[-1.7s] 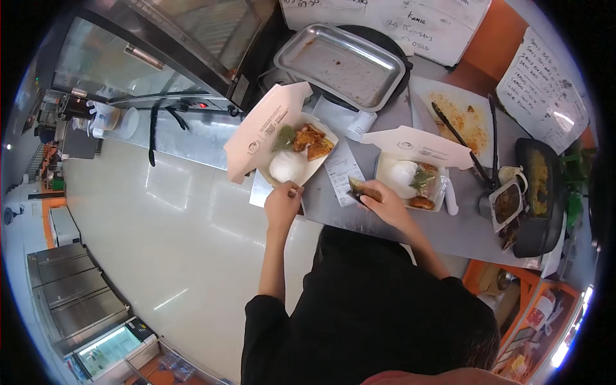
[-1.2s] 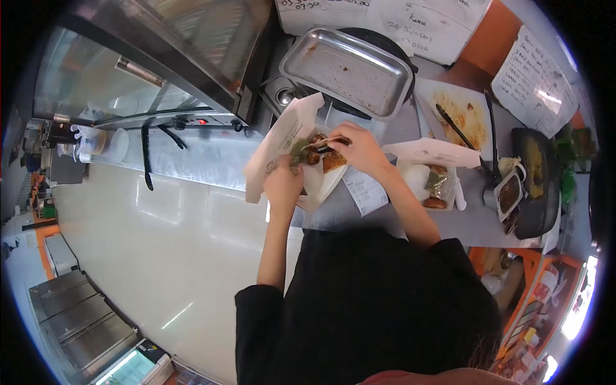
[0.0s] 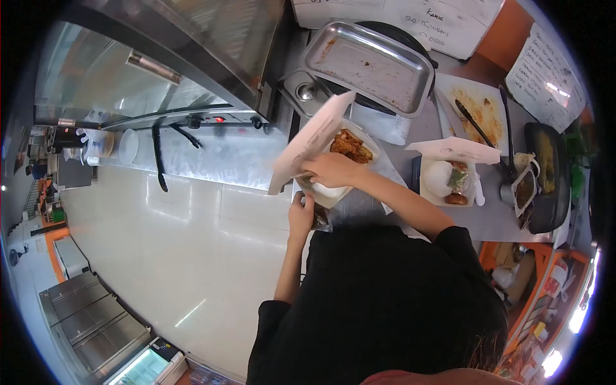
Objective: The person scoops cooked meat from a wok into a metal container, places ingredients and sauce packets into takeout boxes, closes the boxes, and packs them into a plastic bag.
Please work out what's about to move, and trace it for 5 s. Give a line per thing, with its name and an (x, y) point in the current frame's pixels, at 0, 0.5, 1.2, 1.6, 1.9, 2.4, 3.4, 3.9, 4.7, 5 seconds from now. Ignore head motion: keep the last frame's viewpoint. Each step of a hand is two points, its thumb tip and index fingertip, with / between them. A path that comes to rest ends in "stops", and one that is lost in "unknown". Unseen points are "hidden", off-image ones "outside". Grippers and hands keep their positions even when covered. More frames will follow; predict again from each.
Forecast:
orange Mang Katsu takeout box: (448, 178) (448, 178) (448, 178) (448, 178) (448, 178) (452, 179) (446, 176) (443, 173) (455, 176) (460, 178)
brown sauce packets: (318, 216) (315, 206) (294, 194) (299, 190) (335, 194) (482, 208) hidden hidden hidden (494, 200)
left hand: (310, 193)/(305, 195) (312, 194)/(307, 196) (301, 190)/(292, 181) (309, 189)/(308, 187) (323, 177)/(321, 180) (474, 186)/(480, 177) (430, 162)/(434, 156) (428, 172)/(429, 167) (462, 223)/(469, 206) (411, 186)/(417, 174)
right hand: (312, 179)/(307, 170) (320, 179)/(314, 177) (325, 172)/(323, 168) (312, 176)/(309, 170) (347, 199)/(344, 187) (498, 218)/(500, 214) (460, 156)/(460, 154) (436, 165)/(434, 161) (451, 226)/(452, 215) (493, 211)/(497, 201)

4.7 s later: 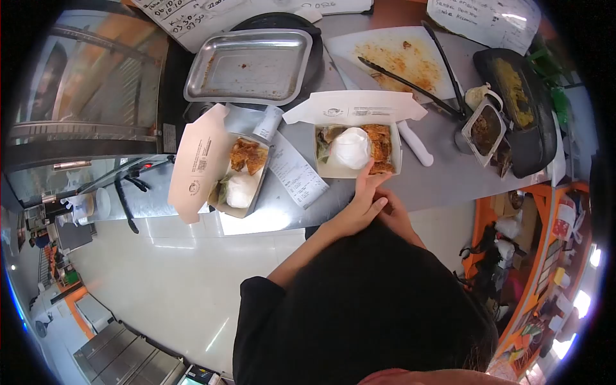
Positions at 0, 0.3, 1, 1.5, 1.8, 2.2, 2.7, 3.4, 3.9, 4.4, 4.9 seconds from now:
orange Mang Katsu takeout box: (357, 146) (356, 148) (360, 152) (368, 160) (369, 160) (366, 168) stops
left hand: (383, 199)/(387, 176) (291, 178)/(290, 164) (319, 164)/(313, 151) (330, 177)/(321, 158) (329, 163)/(330, 158) (341, 179)/(319, 154) (359, 198)/(347, 149) (365, 198)/(365, 168) (178, 200)/(158, 204) (217, 216)/(201, 211) (235, 217)/(219, 212)
right hand: (377, 204)/(375, 190) (437, 170)/(440, 156) (397, 155)/(402, 145) (408, 158)/(406, 152) (409, 165)/(406, 153) (389, 172)/(399, 145) (388, 188)/(373, 156) (383, 186)/(368, 168) (216, 129)/(196, 109) (250, 148)/(237, 141) (259, 155)/(244, 142)

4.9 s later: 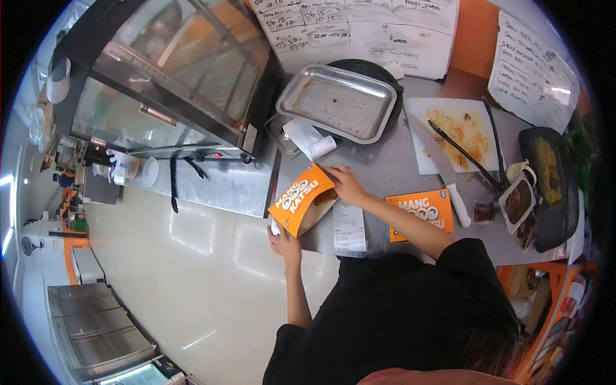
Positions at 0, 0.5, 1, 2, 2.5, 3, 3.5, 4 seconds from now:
orange Mang Katsu takeout box: (303, 200) (305, 205) (309, 203) (317, 201) stops
strip of clear tape: hidden hidden hidden hidden hidden (540, 202) (535, 233) (423, 239)
left hand: (289, 228)/(275, 219) (291, 225)/(281, 217) (307, 232)/(292, 195) (320, 232)/(314, 208) (328, 222)/(321, 203) (329, 220)/(322, 202) (330, 220)/(324, 199) (416, 240)/(425, 215)
right hand: (332, 180)/(322, 165) (328, 193)/(331, 178) (322, 210)/(304, 187) (399, 185)/(393, 171) (537, 194)/(536, 194) (543, 205)/(542, 205) (536, 234)/(535, 231) (429, 238)/(421, 243)

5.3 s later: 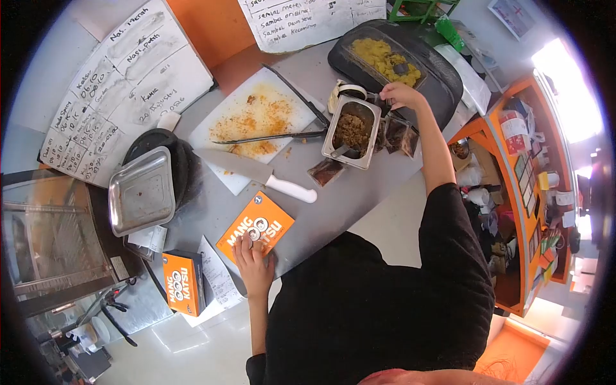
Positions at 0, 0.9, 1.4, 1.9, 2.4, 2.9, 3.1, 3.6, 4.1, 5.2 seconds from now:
orange Mang Katsu takeout box: (183, 283) (178, 283) (182, 278) (177, 282) (176, 284) (180, 280) (180, 279) (180, 281) (184, 281) (322, 257)
orange Mang Katsu takeout box: (255, 230) (255, 230) (255, 230) (255, 230) (255, 230) (255, 230) (255, 230) (255, 230) (255, 230) (326, 221)
white paper receipt: (219, 274) (219, 274) (219, 274) (219, 274) (219, 274) (219, 274) (219, 274) (219, 274) (230, 277) (364, 224)
strip of clear tape: (381, 98) (261, 226) (205, 290) (193, 302) (188, 296) (191, 291) (195, 289) hidden hidden hidden
left hand: (269, 256)/(260, 243) (180, 307)/(167, 303) (191, 302)/(178, 296) (188, 307)/(182, 306) (186, 304)/(176, 301) (190, 300)/(177, 293) (192, 301)/(182, 295) (197, 301)/(181, 290) (196, 297)/(166, 277) (300, 249)/(310, 241)
right hand: (381, 94)/(382, 96) (222, 265)/(223, 263) (205, 290)/(208, 289) (201, 302)/(200, 299) (202, 294)/(203, 293) (197, 287)/(202, 287) (201, 284)/(206, 285) (203, 286)/(200, 279) (227, 286)/(215, 275) (366, 260)/(353, 231)

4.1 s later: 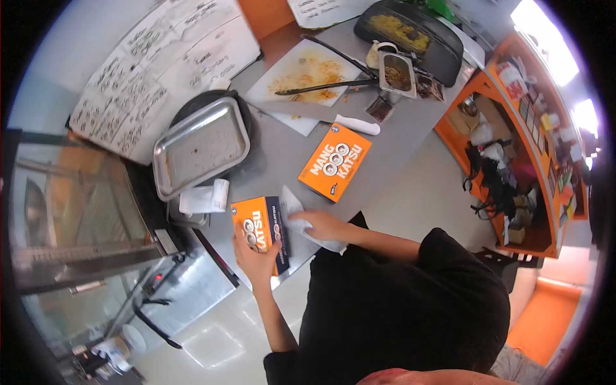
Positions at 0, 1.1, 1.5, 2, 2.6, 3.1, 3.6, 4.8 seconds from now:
orange Mang Katsu takeout box: (258, 231) (413, 162) (481, 136) (492, 54) (438, 14) stops
orange Mang Katsu takeout box: (335, 162) (395, 137) (472, 120) (454, 64) (434, 24) (455, 17) stops
white paper receipt: (308, 220) (432, 132) (473, 99) (498, 77) (455, 20) (457, 33) hidden hidden
clear plastic bag: hidden (461, 42) (461, 42) (461, 42) (461, 42) (461, 42) (484, 33) (502, 47)
left hand: (278, 242)/(240, 222) (389, 155)/(388, 159) (477, 119)/(466, 118) (487, 43)/(485, 46) (434, 8)/(431, 13) (479, 43)/(473, 34) (472, 48)/(460, 34) (476, 55)/(473, 48)
right hand: (307, 230)/(293, 219) (445, 150)/(423, 138) (497, 141)/(481, 137) (503, 59)/(493, 57) (459, 24)/(456, 21) (469, 45)/(468, 40) (491, 30)/(491, 27) (535, 40)/(531, 40)

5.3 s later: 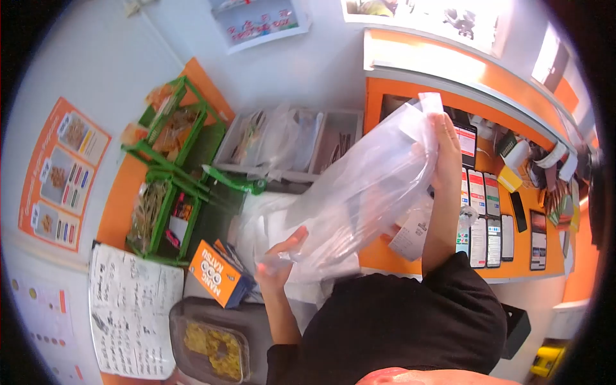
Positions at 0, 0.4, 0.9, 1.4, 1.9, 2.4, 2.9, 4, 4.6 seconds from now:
orange Mang Katsu takeout box: (217, 272) (217, 272) (217, 272) (217, 272) (217, 272) (217, 272) (217, 272) (274, 273) (292, 258)
clear plastic bag: (361, 193) (387, 199) (343, 194) (291, 232) (299, 239) (298, 248) (292, 239) (185, 301) (208, 258)
left hand: (258, 264)/(298, 243) (354, 247)/(367, 243) (309, 226)/(310, 219) (257, 253)/(249, 254) (288, 245)/(283, 240) (265, 278)/(262, 281) (291, 275)/(303, 275) (155, 313)/(152, 307) (178, 276)/(173, 267)
right hand: (438, 116)/(425, 113) (418, 122)/(403, 121) (363, 137)/(389, 98) (314, 211)/(311, 200) (304, 251)/(293, 235) (334, 210)/(335, 204) (314, 250)/(306, 248) (289, 247)/(263, 256) (305, 248)/(294, 237)

